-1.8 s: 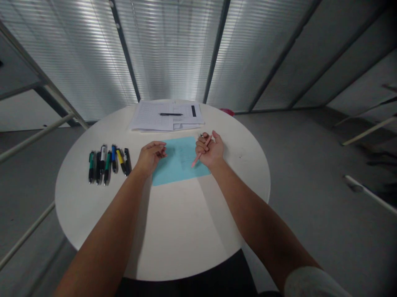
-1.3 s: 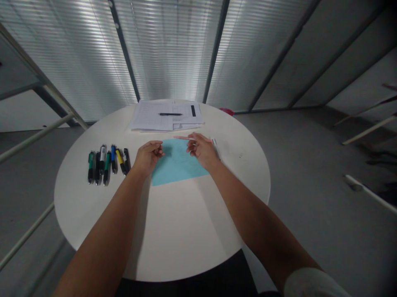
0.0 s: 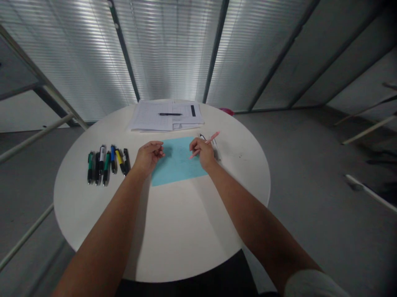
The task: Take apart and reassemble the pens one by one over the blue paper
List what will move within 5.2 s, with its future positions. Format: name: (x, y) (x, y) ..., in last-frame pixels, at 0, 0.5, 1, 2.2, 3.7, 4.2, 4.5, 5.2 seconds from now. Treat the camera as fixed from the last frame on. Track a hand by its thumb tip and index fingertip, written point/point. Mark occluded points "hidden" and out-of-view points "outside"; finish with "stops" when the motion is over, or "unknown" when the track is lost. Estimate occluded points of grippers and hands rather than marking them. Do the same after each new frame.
pink pen: (205, 144) (197, 152) (198, 143) hidden (203, 145) stops
black pen: (127, 161) (127, 161) (127, 161) (127, 161) (126, 169) (132, 169) (148, 161) (164, 159)
silver pen tip cone: hidden hidden hidden hidden hidden (123, 179) (135, 171) (146, 170)
left hand: (161, 146)/(162, 144) (161, 146)/(162, 144) (161, 146)/(162, 144) (163, 147)/(163, 144) (151, 152)/(147, 149) (149, 151)/(153, 148) (164, 148)/(169, 145) (178, 154)/(181, 150)
right hand: (195, 145)/(191, 149) (192, 134)/(190, 133) (191, 139)/(192, 130) (202, 144)/(196, 143) (187, 152)/(180, 154) (186, 152)/(180, 154) (184, 150)/(178, 147) (180, 149)/(183, 158)

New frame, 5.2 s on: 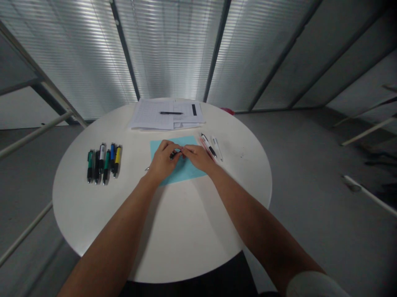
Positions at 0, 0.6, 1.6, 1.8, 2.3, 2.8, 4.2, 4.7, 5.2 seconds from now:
black pen: (165, 158) (177, 143) (177, 143) (176, 144) (176, 143) (175, 144) (175, 146) stops
left hand: (180, 153)/(182, 150) (162, 142)/(164, 150) (164, 142)/(161, 143) (163, 142)/(161, 143) (162, 141)/(160, 144) (161, 140)/(160, 143) (162, 141)/(159, 146) stops
right hand: (181, 148)/(183, 158) (195, 133)/(193, 143) (193, 136)/(189, 141) (192, 137)/(188, 141) (190, 138)/(189, 140) (190, 137)/(187, 144) (188, 139)/(186, 144) (187, 140)/(186, 142) (188, 141)/(184, 147)

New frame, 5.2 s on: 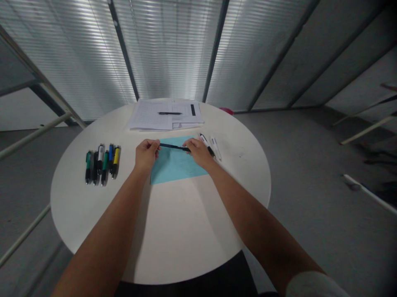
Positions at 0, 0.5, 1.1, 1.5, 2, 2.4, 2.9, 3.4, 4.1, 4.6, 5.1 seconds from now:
right hand: (187, 141)/(183, 147) (184, 143)/(183, 145) (186, 140)/(182, 146) (186, 141)/(181, 147) (184, 145)/(181, 148) (184, 145)/(181, 147) (183, 146)/(182, 146) (187, 141)/(181, 147) (185, 146)/(181, 146) (184, 145)/(181, 149) (184, 149)/(181, 147)

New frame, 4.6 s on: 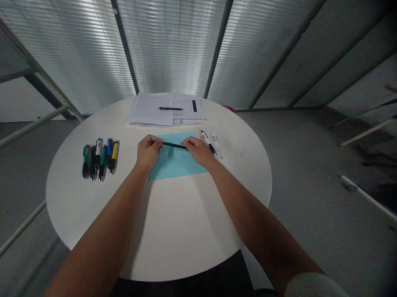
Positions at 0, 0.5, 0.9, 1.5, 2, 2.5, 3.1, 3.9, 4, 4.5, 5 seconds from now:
right hand: (184, 141)/(181, 146) (184, 145)/(182, 143) (188, 150)/(181, 145) (185, 150)/(180, 145) (185, 143)/(181, 141) (182, 146)/(178, 146) (182, 149)/(179, 146) (181, 147)/(179, 146) (181, 146)/(180, 146) (183, 148)/(180, 147) (180, 146)/(179, 146)

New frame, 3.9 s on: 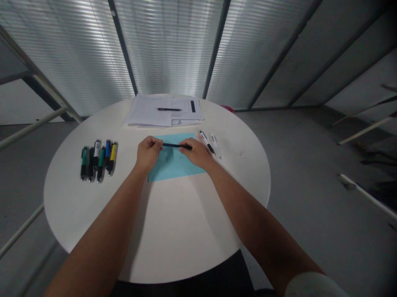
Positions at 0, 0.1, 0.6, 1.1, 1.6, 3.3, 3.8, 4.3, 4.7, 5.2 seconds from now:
left hand: (163, 141)/(161, 146) (163, 141)/(161, 146) (164, 143)/(161, 145) (163, 142)/(161, 146) (163, 143)/(161, 146) (163, 143)/(162, 145) (161, 140)/(159, 143) (161, 140)/(158, 142) (153, 138)/(152, 140) (153, 138)/(152, 140)

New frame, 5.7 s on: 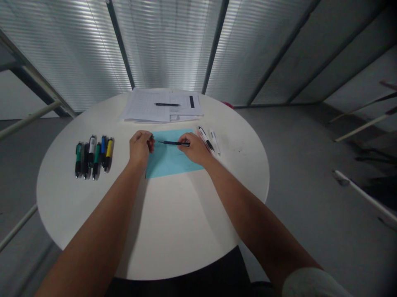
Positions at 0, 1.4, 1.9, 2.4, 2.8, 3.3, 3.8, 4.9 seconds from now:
black pen: (176, 144) (176, 143) (179, 137) (179, 137) (178, 139) (180, 138) (183, 134) (182, 133)
silver pen tip cone: (152, 139) (159, 141) (163, 142) (160, 144) (158, 145) (158, 145) (158, 145) hidden
thin black ink refill: (161, 142) (162, 142) (165, 133) (164, 133) (163, 134) (156, 132) (145, 132) (160, 142)
left hand: (152, 135)/(151, 137) (158, 140)/(157, 138) (164, 141)/(162, 142) (164, 146)/(164, 144) (162, 135)/(163, 141) (149, 129)/(151, 133) (137, 126)/(140, 133) (153, 142)/(153, 137)
right hand: (179, 146)/(179, 144) (179, 145)/(178, 144) (182, 141)/(182, 139) (181, 141)/(182, 140) (180, 142)/(180, 140) (184, 141)/(183, 139) (187, 138)/(186, 135) (186, 138)/(186, 133)

